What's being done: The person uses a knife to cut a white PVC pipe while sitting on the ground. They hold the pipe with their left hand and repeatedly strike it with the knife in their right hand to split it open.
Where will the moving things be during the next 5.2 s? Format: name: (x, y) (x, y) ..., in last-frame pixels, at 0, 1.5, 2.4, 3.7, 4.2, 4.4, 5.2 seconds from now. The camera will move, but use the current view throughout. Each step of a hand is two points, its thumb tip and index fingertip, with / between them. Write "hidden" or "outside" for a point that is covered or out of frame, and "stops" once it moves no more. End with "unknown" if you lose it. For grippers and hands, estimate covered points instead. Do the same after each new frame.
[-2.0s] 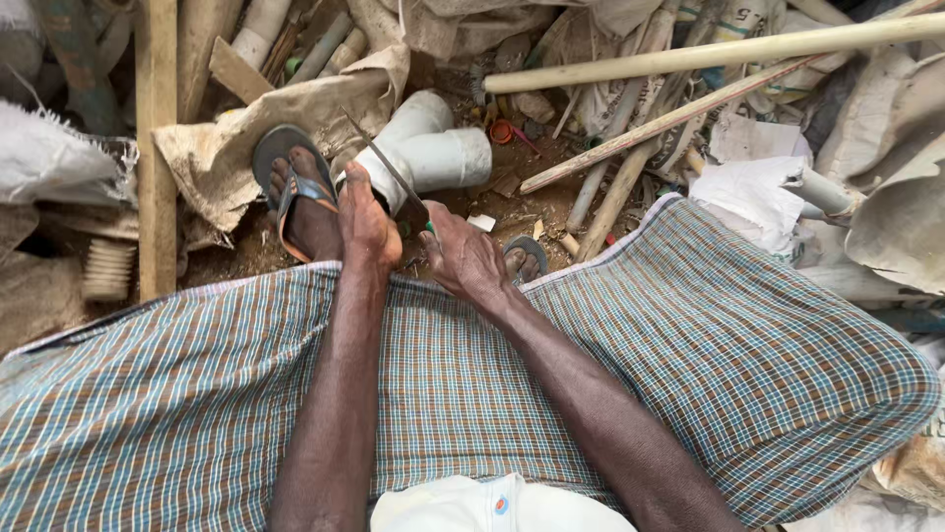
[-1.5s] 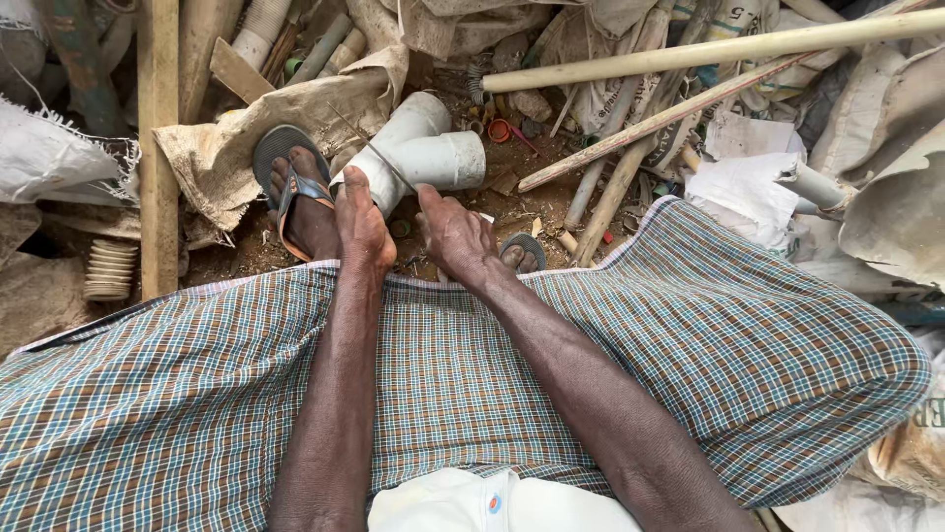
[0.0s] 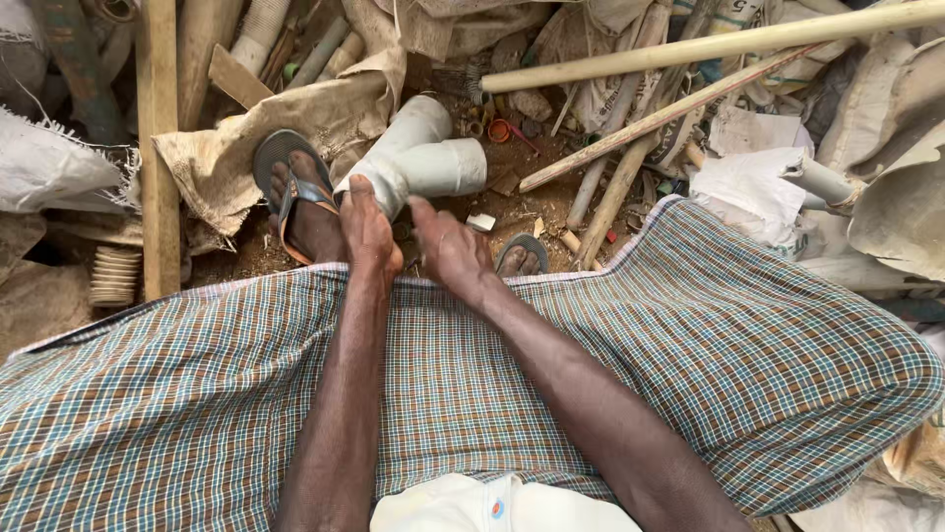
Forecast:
white PVC Y-shaped pipe fitting: (412, 157) (424, 137) (427, 139) (413, 151) (416, 148) (424, 146) (421, 135)
green-handled knife: (399, 192) (400, 202) (418, 170) (391, 197) (413, 174) (406, 193) (398, 194)
left hand: (353, 170)/(376, 163) (346, 168)/(359, 164) (352, 159)/(373, 158) (367, 170)/(374, 168) (367, 176)/(380, 184) (374, 172)/(381, 182) (357, 162)/(380, 178)
right hand: (422, 220)/(427, 201) (425, 234)/(417, 197) (439, 213)/(431, 177) (429, 229)/(423, 192) (437, 213)/(430, 226) (435, 233)/(426, 197) (424, 244)/(418, 203)

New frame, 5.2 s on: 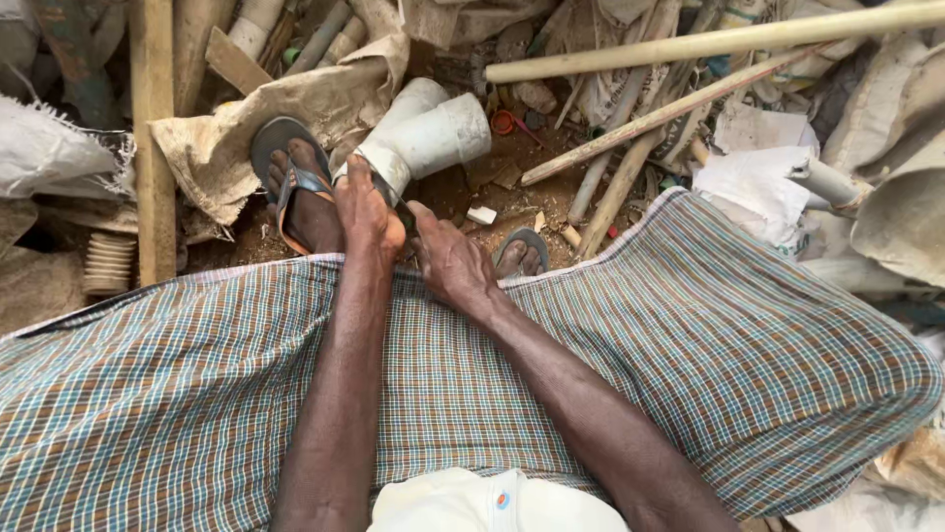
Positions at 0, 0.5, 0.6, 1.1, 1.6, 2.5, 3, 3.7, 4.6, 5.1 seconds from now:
white PVC Y-shaped pipe fitting: (415, 137) (408, 140) (405, 136) (414, 143) (412, 144) (409, 146) (405, 159) (424, 138) (418, 133) (414, 137)
green-handled knife: (393, 197) (406, 183) (410, 175) (392, 205) (413, 184) (393, 205) (398, 192) (402, 199) (414, 169) (400, 189)
left hand: (351, 165)/(374, 180) (341, 171)/(356, 163) (339, 169)/(355, 163) (342, 169)/(360, 166) (346, 165)/(367, 168) (338, 174)/(353, 166) (345, 161)/(357, 158) (350, 159)/(361, 158) (351, 160)/(360, 153) (343, 154)/(358, 146)
right hand: (419, 247)/(412, 205) (431, 215)/(425, 187) (433, 211)/(431, 194) (417, 251)/(413, 207) (442, 221)/(436, 200) (423, 233)/(424, 224) (423, 194)/(428, 227) (423, 237)/(419, 198) (446, 218)/(435, 194) (435, 211)/(430, 184)

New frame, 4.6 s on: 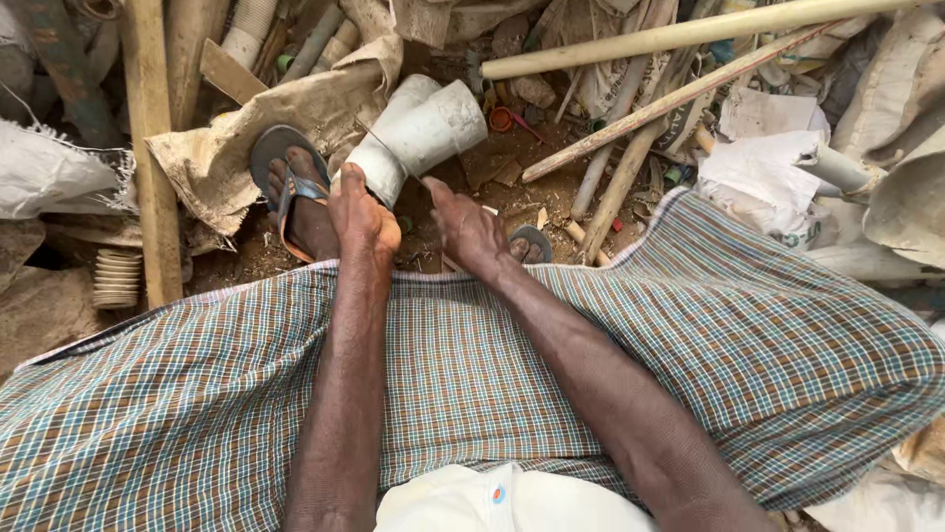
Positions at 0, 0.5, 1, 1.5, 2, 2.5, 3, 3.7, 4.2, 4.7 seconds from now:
green-handled knife: (409, 171) (395, 193) (408, 175) (387, 196) (399, 174) (397, 182) (402, 167) (404, 173) (398, 192) (390, 197)
right hand: (443, 218)/(432, 195) (431, 212)/(425, 186) (425, 216)/(422, 212) (432, 222)/(414, 182) (426, 220)/(412, 187) (426, 202)/(430, 210) (425, 224)/(422, 202) (434, 218)/(425, 200) (424, 225)/(419, 198) (420, 233)/(411, 195)

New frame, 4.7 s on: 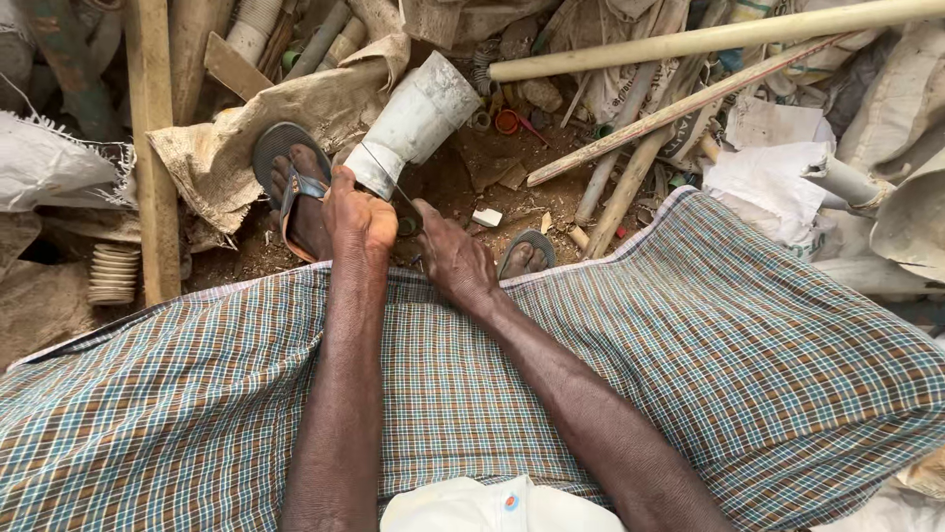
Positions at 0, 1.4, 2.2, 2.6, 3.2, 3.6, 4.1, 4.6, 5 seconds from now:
white PVC Y-shaped pipe fitting: (412, 124) (411, 118) (414, 121) (401, 122) (397, 135) (408, 128) (414, 145) (419, 145) (413, 141)
green-handled knife: (402, 194) (406, 194) (417, 179) (425, 182) (415, 201) (424, 178) (425, 175) (426, 181) (433, 178)
left hand: (344, 168)/(354, 163) (338, 162)/(354, 156) (338, 159)/(351, 150) (324, 162)/(338, 161) (324, 155)/(333, 144) (348, 157)/(357, 156) (366, 160)/(378, 162) (361, 148)/(375, 159) (388, 171)/(392, 165)
right hand: (430, 231)/(422, 193) (437, 224)/(428, 183) (436, 221)/(432, 185) (445, 230)/(445, 200) (438, 234)/(439, 208) (440, 228)/(439, 207) (437, 220)/(438, 204) (438, 227)/(436, 216) (440, 225)/(442, 206)

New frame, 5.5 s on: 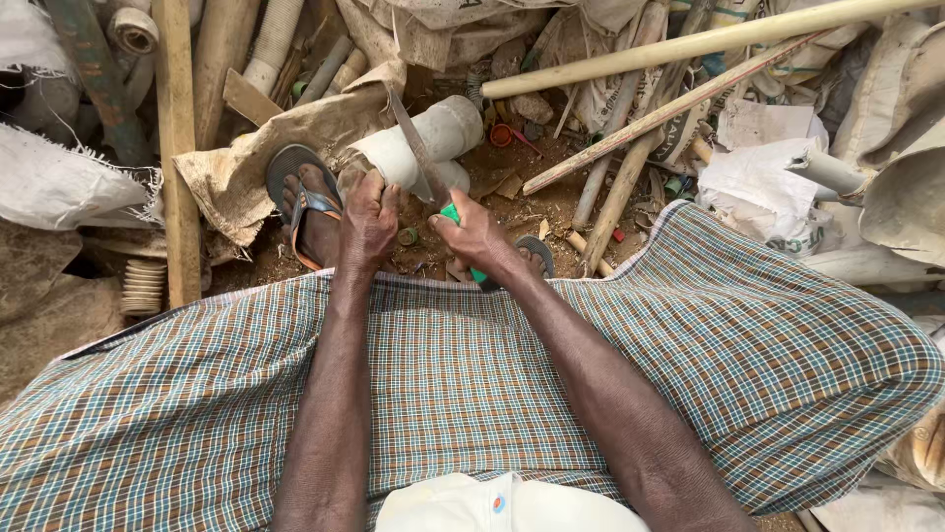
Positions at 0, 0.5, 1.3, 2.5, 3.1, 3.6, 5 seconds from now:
green-handled knife: (433, 177) (451, 177) (418, 188) (387, 208) (386, 189) (375, 190) (372, 189)
left hand: (393, 190)/(386, 190) (407, 195)/(403, 190) (344, 160)/(360, 162) (336, 180)/(360, 173) (342, 174)/(359, 164) (342, 177)/(361, 171) (335, 182)/(353, 174)
right hand: (438, 226)/(450, 201) (452, 214)/(456, 191) (428, 228)/(432, 197) (405, 236)/(403, 202) (408, 234)/(402, 195) (402, 232)/(403, 197) (401, 230)/(394, 196)

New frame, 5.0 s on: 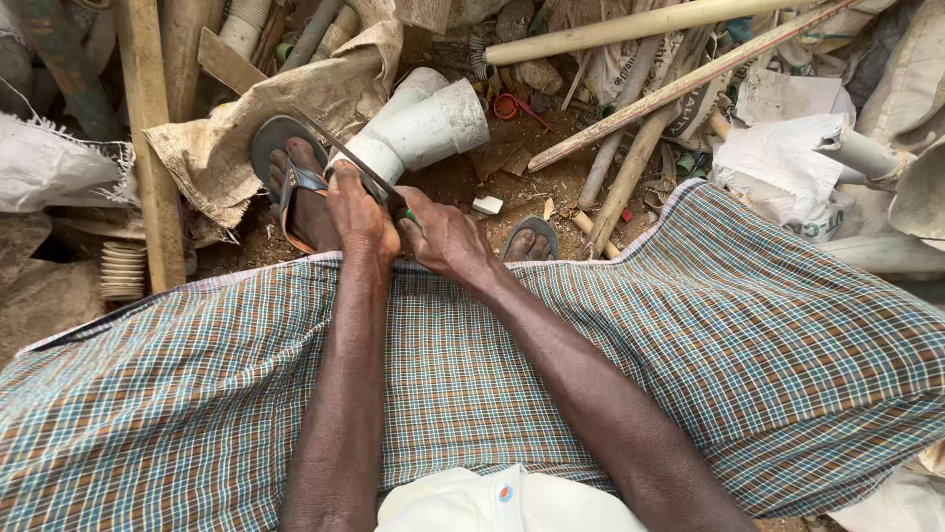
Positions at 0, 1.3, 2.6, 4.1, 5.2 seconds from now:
white PVC Y-shaped pipe fitting: (411, 129) (412, 121) (422, 120) (418, 120) (407, 106)
green-handled knife: (372, 177) (377, 185) (405, 153) (425, 159) (456, 164)
left hand: (332, 168)/(351, 159) (343, 169)/(355, 164) (352, 166)/(367, 158) (359, 193)/(359, 167) (397, 176)/(404, 179)
right hand: (401, 222)/(394, 185) (418, 215)/(419, 199) (396, 195)/(422, 167) (410, 203)/(443, 189) (440, 184)/(456, 171)

